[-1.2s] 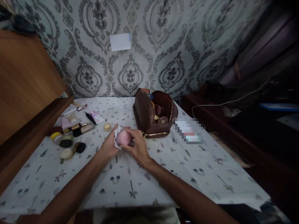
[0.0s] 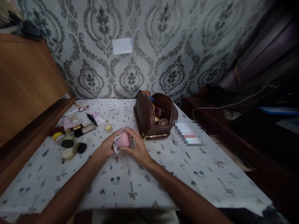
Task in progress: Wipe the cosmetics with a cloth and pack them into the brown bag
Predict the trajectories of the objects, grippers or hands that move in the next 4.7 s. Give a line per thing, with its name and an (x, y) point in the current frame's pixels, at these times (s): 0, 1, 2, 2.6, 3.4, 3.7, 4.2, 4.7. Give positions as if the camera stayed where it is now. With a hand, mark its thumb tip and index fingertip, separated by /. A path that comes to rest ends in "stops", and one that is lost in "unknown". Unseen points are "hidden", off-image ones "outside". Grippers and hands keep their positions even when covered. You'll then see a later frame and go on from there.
pink round cosmetic jar: (124, 140) (123, 142) (127, 134) (137, 129) (127, 139) (131, 141) (128, 141) (129, 138)
white wiping cloth: (116, 142) (119, 134) hidden (120, 148) (118, 138) (123, 136) (123, 134) (123, 132)
right hand: (119, 148)/(124, 128) (117, 151)/(121, 132) (126, 145)/(128, 127) (136, 138)/(141, 123) (123, 148)/(126, 129) (123, 151)/(130, 129) (122, 149)/(130, 133) (125, 144)/(127, 134)

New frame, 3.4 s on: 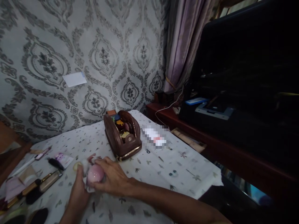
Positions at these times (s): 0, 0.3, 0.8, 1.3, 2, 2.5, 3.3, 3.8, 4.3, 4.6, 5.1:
pink round cosmetic jar: (96, 175) (102, 174) (101, 174) (100, 170) (106, 176) (94, 184) (97, 178) (98, 172) (120, 128) (121, 118) (120, 121)
white wiping cloth: (86, 177) (94, 171) (92, 169) (91, 167) (105, 174) (100, 180) (90, 191) hidden hidden hidden hidden
left hand: (84, 162)/(92, 159) (99, 169)/(96, 164) (96, 167)/(95, 166) (93, 164)/(96, 167) (102, 173)/(108, 163) unknown
right hand: (91, 189)/(92, 163) (95, 192)/(98, 160) (94, 190)/(101, 163) (96, 181)/(98, 166) (100, 184)/(95, 174) (91, 204)/(91, 176) (93, 194)/(94, 166) (96, 187)/(100, 161) (118, 132)/(122, 122) (121, 117)/(123, 115) (118, 124)/(121, 116)

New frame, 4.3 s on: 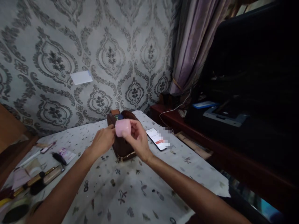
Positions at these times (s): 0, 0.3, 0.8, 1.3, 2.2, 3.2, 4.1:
pink round cosmetic jar: (123, 128) (124, 118) (124, 121) (124, 127) (124, 128) (124, 128) (127, 129)
right hand: (121, 132)/(126, 123) (124, 117)/(126, 115) (121, 124)/(125, 116) (124, 130)/(125, 126) (123, 128)/(124, 127) (123, 127)/(124, 126) (130, 154)/(126, 144)

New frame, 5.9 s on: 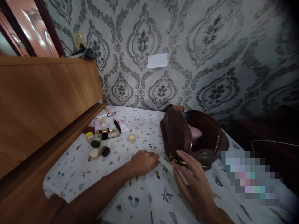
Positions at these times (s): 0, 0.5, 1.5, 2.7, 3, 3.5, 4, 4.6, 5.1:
white wiping cloth: hidden hidden hidden (133, 142) (137, 148) (142, 155) (144, 157) (154, 165) (142, 161)
foundation bottle with black cap: (111, 135) (108, 135) (148, 150) (155, 162) (156, 163) (154, 160) (156, 158) (158, 164) (152, 166)
black bottle cap: (105, 136) (104, 137) (144, 146) (139, 138) (144, 144) (150, 149) (151, 150) (149, 155) (147, 159)
left hand: (158, 161)/(154, 160) (119, 136)/(119, 132) (157, 166)/(161, 163) (138, 129)/(141, 133) (143, 135)/(145, 139) (151, 145)/(149, 142) (149, 141)/(148, 141) (157, 160)/(162, 153) (147, 139)/(140, 151)
right hand: (176, 169)/(171, 164) (147, 168)/(141, 167) (156, 155)/(151, 157) (155, 164)/(153, 163) (156, 162)/(153, 162) (153, 163)/(152, 161) (153, 163)/(153, 160) (154, 165)/(155, 163) (150, 171)/(148, 160)

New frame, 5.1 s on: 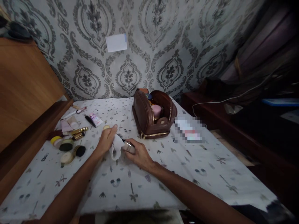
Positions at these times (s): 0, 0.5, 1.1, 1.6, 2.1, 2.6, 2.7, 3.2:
white wiping cloth: (116, 146) (114, 140) (123, 132) (117, 134) (126, 135) (123, 133) (125, 135) (125, 136)
left hand: (117, 125)/(114, 137) (115, 124)/(118, 130) (127, 133)/(126, 134) (118, 127)/(120, 131) (127, 135)/(128, 129) (126, 132)/(126, 132) (128, 134)/(127, 131) (128, 135)/(128, 129)
right hand: (126, 152)/(123, 143) (123, 154)/(122, 145) (128, 148)/(126, 139) (125, 147)/(125, 142) (127, 141)/(126, 140) (130, 138)/(127, 139) (130, 138)/(126, 141) (130, 139)/(129, 137)

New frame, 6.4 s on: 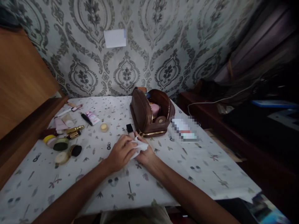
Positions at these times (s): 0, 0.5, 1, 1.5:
white wiping cloth: (139, 147) (125, 132) (137, 144) (127, 139)
foundation bottle with black cap: (132, 135) (129, 145) (131, 136) (130, 133)
black bottle cap: (129, 128) (128, 135) (127, 131) (130, 127)
left hand: (135, 147)/(138, 146) (124, 132)/(125, 131) (133, 145)/(135, 143) (126, 137)/(126, 132)
right hand: (133, 130)/(133, 135) (128, 134)/(126, 135) (131, 132)/(131, 136) (134, 130)/(129, 131)

